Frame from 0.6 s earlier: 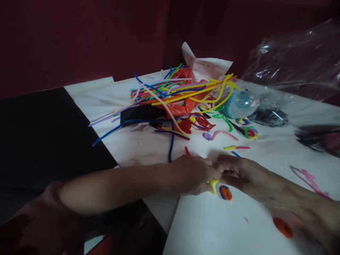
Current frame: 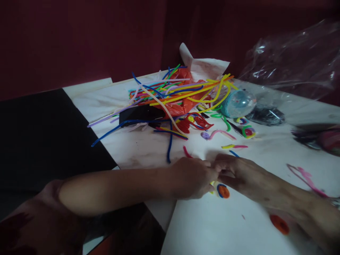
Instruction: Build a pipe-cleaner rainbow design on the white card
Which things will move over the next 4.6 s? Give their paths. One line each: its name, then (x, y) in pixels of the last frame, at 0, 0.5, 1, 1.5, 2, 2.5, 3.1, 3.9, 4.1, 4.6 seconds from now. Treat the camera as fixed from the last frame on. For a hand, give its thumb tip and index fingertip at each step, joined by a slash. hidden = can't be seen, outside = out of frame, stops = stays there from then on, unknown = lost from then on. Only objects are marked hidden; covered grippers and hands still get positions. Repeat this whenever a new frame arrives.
left hand: (215, 190)/(212, 181) (220, 199)/(217, 178) (217, 193)/(214, 182) (215, 190)/(217, 178) (215, 189)/(216, 178) (214, 190)/(216, 180) (215, 190)/(214, 180) (212, 185)/(214, 180) stops
right hand: (215, 175)/(214, 179) (218, 175)/(217, 178) (223, 179)/(219, 181) (223, 178)/(220, 182) (224, 179)/(220, 182) (223, 178)/(221, 182) (228, 194)/(222, 196) (227, 194)/(220, 195) (229, 194)/(221, 195) (224, 193)/(220, 195)

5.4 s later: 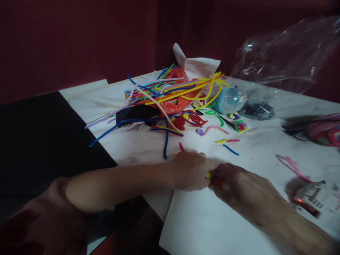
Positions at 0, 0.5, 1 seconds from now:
right hand: (219, 182)/(216, 182) (220, 183)/(216, 182) (245, 192)/(233, 194)

